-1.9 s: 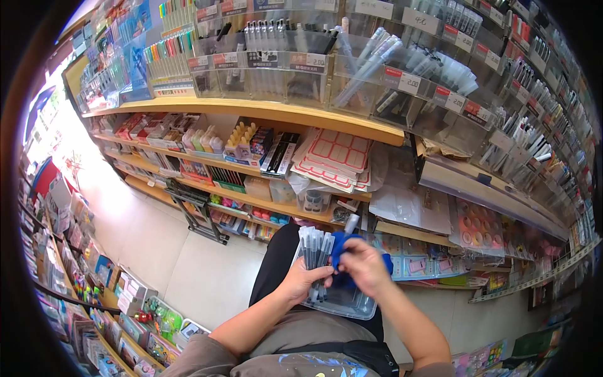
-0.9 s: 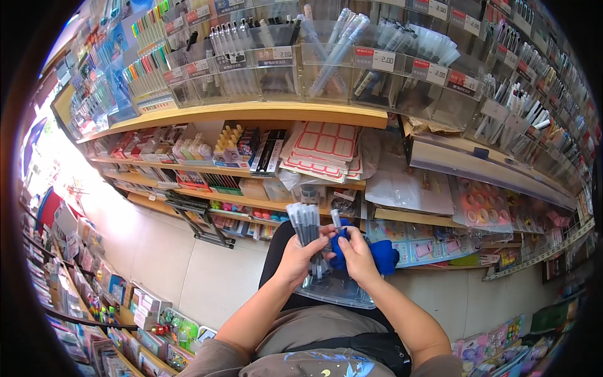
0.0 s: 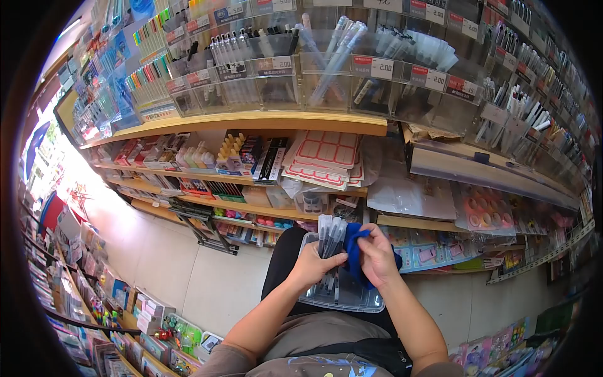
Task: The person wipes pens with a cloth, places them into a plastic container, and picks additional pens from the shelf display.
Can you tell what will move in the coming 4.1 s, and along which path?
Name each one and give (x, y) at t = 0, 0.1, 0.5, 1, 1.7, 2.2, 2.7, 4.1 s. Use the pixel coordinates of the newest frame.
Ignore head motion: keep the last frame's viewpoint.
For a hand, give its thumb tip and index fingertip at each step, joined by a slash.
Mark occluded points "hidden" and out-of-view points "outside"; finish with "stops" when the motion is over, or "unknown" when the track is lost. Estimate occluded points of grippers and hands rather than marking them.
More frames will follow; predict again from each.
blue cloth: (356, 250) (355, 257) (363, 248) (365, 254) (382, 262) (380, 253) (368, 243) (355, 238)
bundle of clear gel pens: (330, 246) (330, 249) (330, 256) (316, 244) (319, 239) (315, 229) (287, 218) (324, 243)
left hand: (346, 256)/(345, 252) (346, 259)/(344, 254) (350, 265)/(344, 264) (332, 244)/(337, 245) (337, 241)/(342, 238) (331, 226)/(336, 225) (300, 208)/(303, 206) (341, 246)/(340, 246)
right hand: (360, 236)/(361, 229) (351, 244)/(355, 234) (375, 227)/(378, 221) (354, 236)/(347, 232) (344, 257)/(350, 232) (338, 240)/(338, 222) (327, 235)/(330, 219) (362, 215)/(362, 209)

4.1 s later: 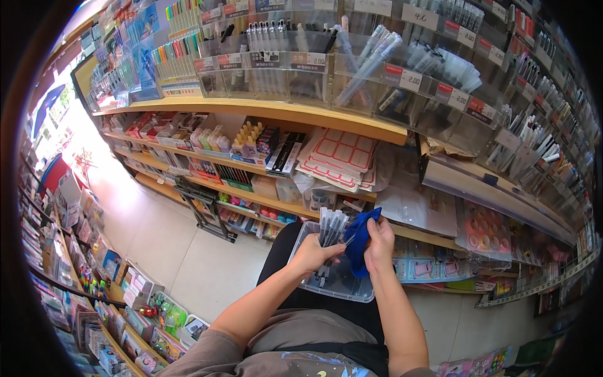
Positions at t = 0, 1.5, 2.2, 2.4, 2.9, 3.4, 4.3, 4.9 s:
blue cloth: (359, 240) (370, 251) (358, 238) (357, 251) (355, 242) (372, 252) (375, 250) (380, 253)
bundle of clear gel pens: (329, 241) (296, 223) (334, 241) (337, 244) (333, 240) (320, 229) stops
left hand: (345, 246)/(343, 246) (308, 212)/(312, 211) (351, 245)/(348, 244) (354, 252)/(349, 252) (349, 245)/(346, 244) (335, 226)/(334, 230) (338, 229)/(342, 228) (336, 232)/(335, 225)
right hand: (370, 219)/(370, 213) (330, 245)/(333, 248) (367, 217)/(359, 218) (355, 224)/(351, 222) (363, 220)/(354, 222) (334, 237)/(330, 242) (327, 244)/(327, 247) (334, 239)/(334, 248)

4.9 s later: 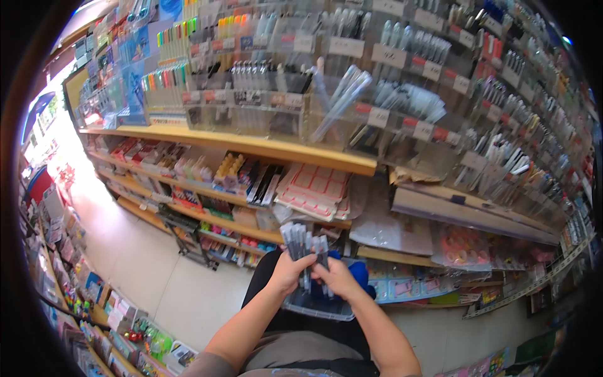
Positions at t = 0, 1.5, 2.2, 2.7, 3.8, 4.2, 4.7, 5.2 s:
blue cloth: (357, 274) (344, 282) (344, 282) (349, 272) (352, 279) (335, 275) stops
bundle of clear gel pens: (298, 252) (316, 268) (309, 265) (302, 259) (308, 261) (318, 271) (313, 266) (309, 265)
small bunch of clear gel pens: (322, 262) (456, 105) (465, 129) stops
left hand: (314, 257)/(313, 251) (328, 275)/(325, 277) (323, 267)/(323, 269) (314, 263)/(315, 262) (319, 264)/(320, 264) (329, 278)/(326, 277) (325, 271)/(323, 273) (321, 268)/(320, 268)
right hand: (313, 264)/(313, 272) (448, 111)/(457, 117) (375, 228)/(374, 222) (311, 280)/(314, 279) (324, 257)/(321, 261) (338, 245)/(332, 247) (340, 244)/(336, 245) (324, 256)/(319, 258)

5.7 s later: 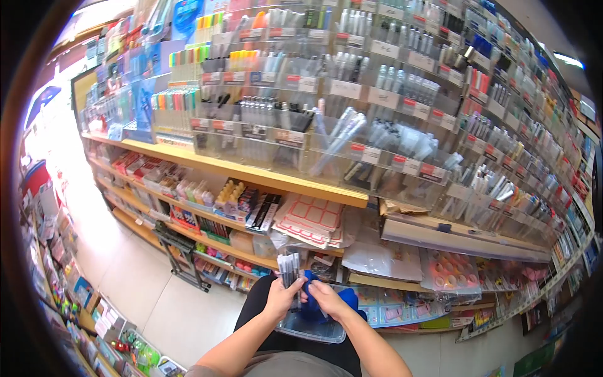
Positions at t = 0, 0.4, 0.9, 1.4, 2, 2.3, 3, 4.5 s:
bundle of clear gel pens: (290, 277) (274, 272) (282, 273) (307, 289) (306, 284) (304, 281) (278, 271) (266, 270)
left hand: (303, 280)/(305, 280) (288, 268)/(294, 268) (294, 271)/(297, 274) (317, 292)/(312, 299) (316, 287)/(313, 294) (314, 284)/(315, 289) (289, 268)/(296, 271) (277, 263)/(283, 262)
right hand: (307, 286)/(302, 290) (304, 293)/(300, 295) (328, 272)/(322, 271) (322, 277)/(318, 273) (321, 277)/(321, 271) (329, 272)/(323, 268) (309, 289)/(308, 284) (344, 268)/(343, 264)

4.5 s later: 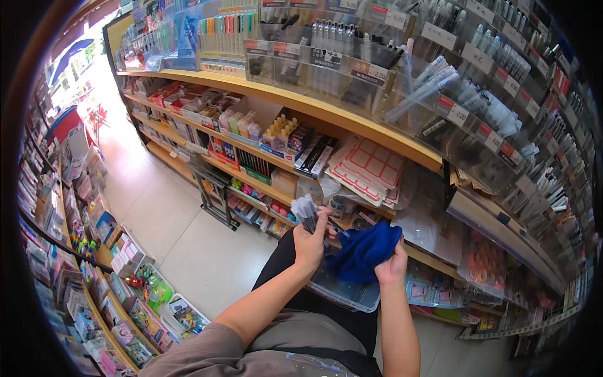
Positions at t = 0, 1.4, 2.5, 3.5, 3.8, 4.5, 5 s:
blue cloth: (365, 251) (379, 248) (368, 250) (373, 261) (371, 260) (373, 248) (378, 249)
bundle of clear gel pens: (312, 221) (349, 249) (338, 234) (323, 229) (320, 228) (345, 239) (351, 247)
left hand: (326, 215)/(332, 214) (359, 255)/(356, 261) (350, 234)/(351, 238) (333, 219)/(343, 222) (328, 216)/(338, 218) (356, 242)/(358, 246) (363, 256)/(360, 262)
right hand: (395, 234)/(394, 229) (392, 235)/(395, 228) (375, 237)/(374, 231) (352, 251)/(353, 247) (351, 256)/(350, 250) (381, 235)/(378, 230) (383, 237)/(385, 231)

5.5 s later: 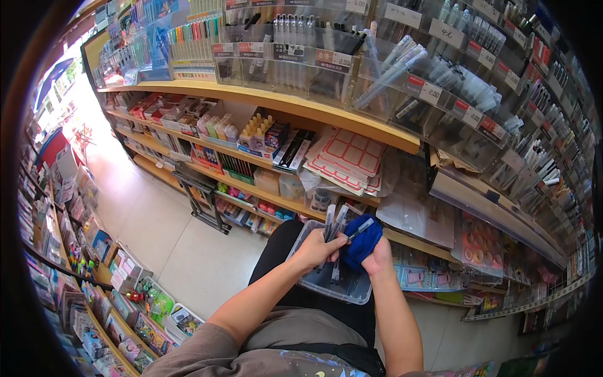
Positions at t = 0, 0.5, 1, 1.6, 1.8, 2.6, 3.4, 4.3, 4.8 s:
blue cloth: (362, 239) (352, 240) (351, 248) (351, 247) (350, 248) (358, 238) (363, 240) (352, 244) (355, 250)
bundle of clear gel pens: (333, 237) (324, 223) (309, 221) (329, 229) (303, 216) (332, 233) (335, 241) (331, 234) (321, 225)
left hand: (345, 239)/(346, 244) (337, 227)/(338, 231) (322, 217)/(325, 220) (344, 235)/(342, 232) (314, 211)/(315, 210) (344, 238)/(344, 240) (348, 243)/(340, 250) (342, 234)/(337, 243) (333, 226)/(334, 232)
right hand: (370, 223)/(361, 221) (362, 224)/(352, 224) (339, 237)/(332, 234) (343, 234)/(339, 228) (339, 238)/(335, 236) (365, 224)/(363, 217) (376, 221)/(365, 221) (353, 229)/(349, 225) (337, 240)/(331, 242)

